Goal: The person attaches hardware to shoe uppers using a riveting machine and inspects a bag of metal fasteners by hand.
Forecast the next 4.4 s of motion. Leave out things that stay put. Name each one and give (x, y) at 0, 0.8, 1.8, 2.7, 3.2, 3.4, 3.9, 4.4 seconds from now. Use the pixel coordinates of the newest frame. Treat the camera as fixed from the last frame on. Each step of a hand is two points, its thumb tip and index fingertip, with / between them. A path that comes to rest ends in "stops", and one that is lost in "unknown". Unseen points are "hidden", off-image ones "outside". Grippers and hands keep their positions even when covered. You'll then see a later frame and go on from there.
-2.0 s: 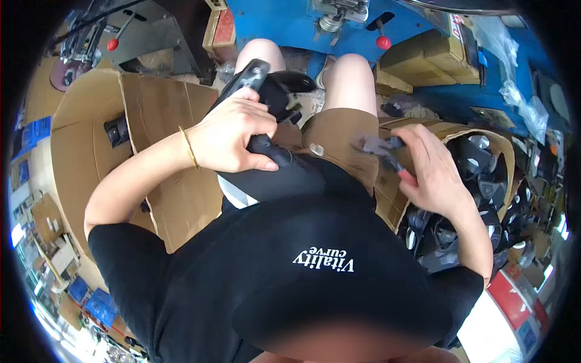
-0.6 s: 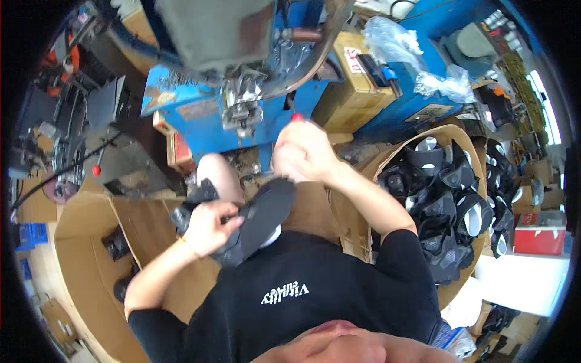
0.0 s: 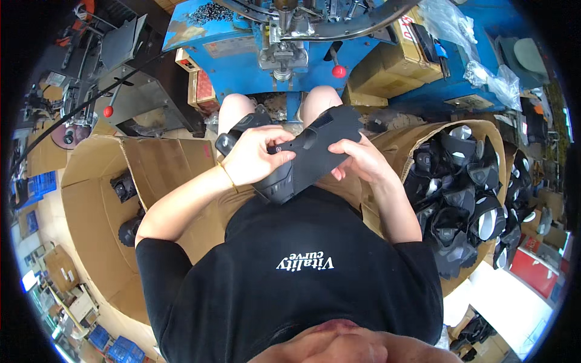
black shoe upper: (300, 154) (283, 76) (305, 149) (302, 150) (303, 154) (305, 154) (316, 124) (292, 79)
left hand: (293, 156)/(295, 144) (271, 45)/(261, 39) (205, 22)/(199, 22) (202, 26)/(199, 24) (287, 50)/(284, 44) (284, 55)/(277, 42) (293, 130)/(285, 122) (272, 46)/(258, 52)
right hand: (331, 146)/(326, 148) (328, 68)/(320, 63) (346, 160)/(342, 146) (344, 163)/(339, 148) (340, 165)/(335, 158) (341, 167)/(336, 161) (350, 123)/(333, 105) (332, 76)/(328, 64)

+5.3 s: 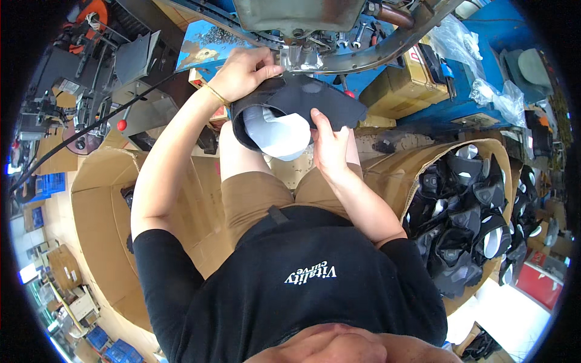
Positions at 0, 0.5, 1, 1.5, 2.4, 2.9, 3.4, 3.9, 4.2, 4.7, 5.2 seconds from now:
black shoe upper: (292, 104) (290, 106) (292, 105) (289, 114) (293, 100) (290, 100) (282, 141) (267, 219) (251, 198) (258, 166) (260, 166)
left hand: (278, 69)/(266, 69) (281, 132)/(274, 102) (268, 115)/(273, 95) (257, 103)/(261, 95) (265, 100)/(277, 90) (261, 100)/(278, 89) (253, 152)/(264, 135) (266, 204)/(260, 201) (240, 185)/(236, 188) (254, 192)/(253, 187) (229, 164)/(230, 148)
right hand: (316, 110)/(315, 103) (363, 132)/(353, 137) (317, 92)/(306, 100) (303, 97)/(299, 110) (353, 121)/(332, 104) (352, 113)/(334, 99) (336, 167)/(324, 149) (316, 220)/(301, 210) (317, 180)/(317, 163) (276, 168)/(275, 152) (291, 162)/(290, 143)

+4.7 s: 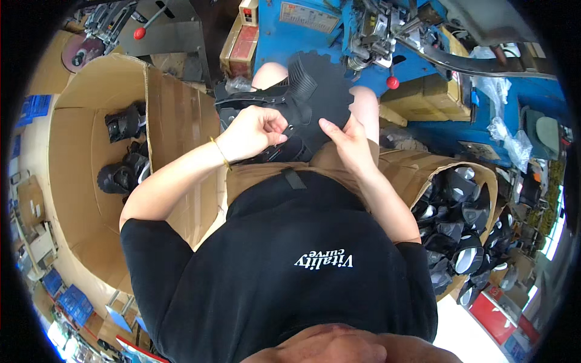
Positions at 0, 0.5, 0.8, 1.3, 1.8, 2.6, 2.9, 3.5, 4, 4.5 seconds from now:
black shoe upper: (298, 113) (299, 114) (297, 114) (286, 116) (242, 117) hidden hidden hidden hidden hidden
black shoe upper: hidden hidden hidden hidden hidden hidden hidden (427, 218) (446, 177) (341, 166)
left hand: (282, 141)/(283, 134) (264, 102)/(273, 85) (268, 79)/(264, 83) (237, 109)/(248, 103) (224, 136)/(203, 106) (122, 139)/(93, 138) (215, 106)/(216, 90) (255, 101)/(262, 89) (359, 125)/(372, 100) (325, 178)/(331, 166)
right hand: (322, 120)/(321, 105) (334, 121)/(335, 103) (342, 116)/(349, 93) (339, 124)/(342, 108) (287, 152)/(288, 114) (453, 191)/(455, 195) (399, 220)/(404, 220) (417, 231)/(425, 233) (467, 215)/(477, 206) (377, 137)/(377, 126)

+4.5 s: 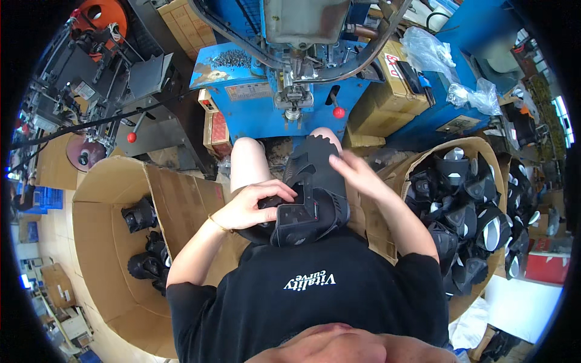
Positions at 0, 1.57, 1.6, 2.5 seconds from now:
black shoe upper: (304, 200) (314, 182) (314, 179) (314, 139)
left hand: (284, 212)/(291, 202) (279, 160)/(277, 150) (276, 153)/(274, 143) (285, 101)/(274, 102)
right hand: (329, 165)/(331, 155) (331, 172)/(322, 170) (335, 169)/(324, 164) (344, 122)/(338, 127)

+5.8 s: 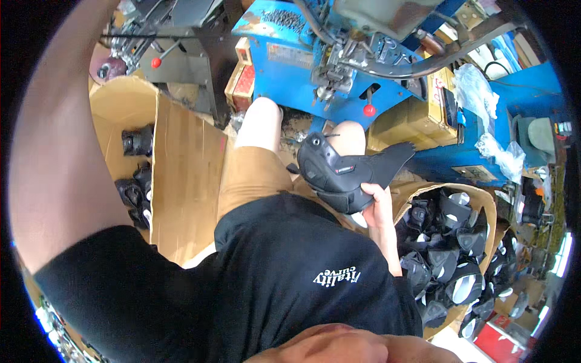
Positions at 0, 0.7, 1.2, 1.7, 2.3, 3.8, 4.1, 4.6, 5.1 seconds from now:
black shoe upper: (343, 174) (330, 175) (321, 171) (320, 171) (324, 168) (335, 147) (342, 140) (341, 143) (309, 167)
right hand: (362, 187)/(363, 166) (345, 191)/(345, 173) (338, 181)/(336, 172) (330, 187)/(328, 179) (333, 183)/(331, 177) (297, 180)/(294, 169) (297, 180)/(294, 169) (298, 178)/(294, 168) (307, 190)/(307, 181)

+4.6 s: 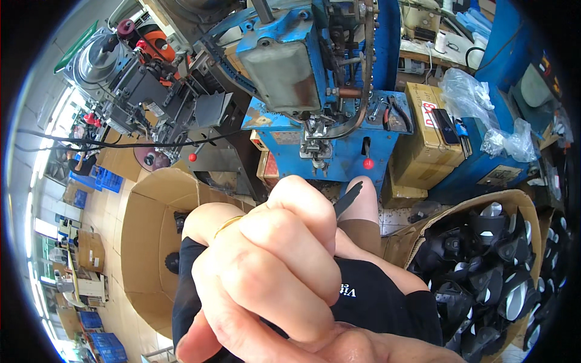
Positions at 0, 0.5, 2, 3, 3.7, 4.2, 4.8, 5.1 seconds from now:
black shoe upper: (348, 200) (317, 226) (320, 214) stops
left hand: (207, 359)/outside (307, 236)/(314, 204) (309, 245)/(303, 211) (306, 246)/(298, 211) (307, 243)/(299, 210) (306, 246)/(297, 210) (312, 246)/(301, 209) (310, 250)/(300, 211)
right hand: (315, 238)/(313, 230) (318, 245)/(320, 238) outside outside outside outside outside outside

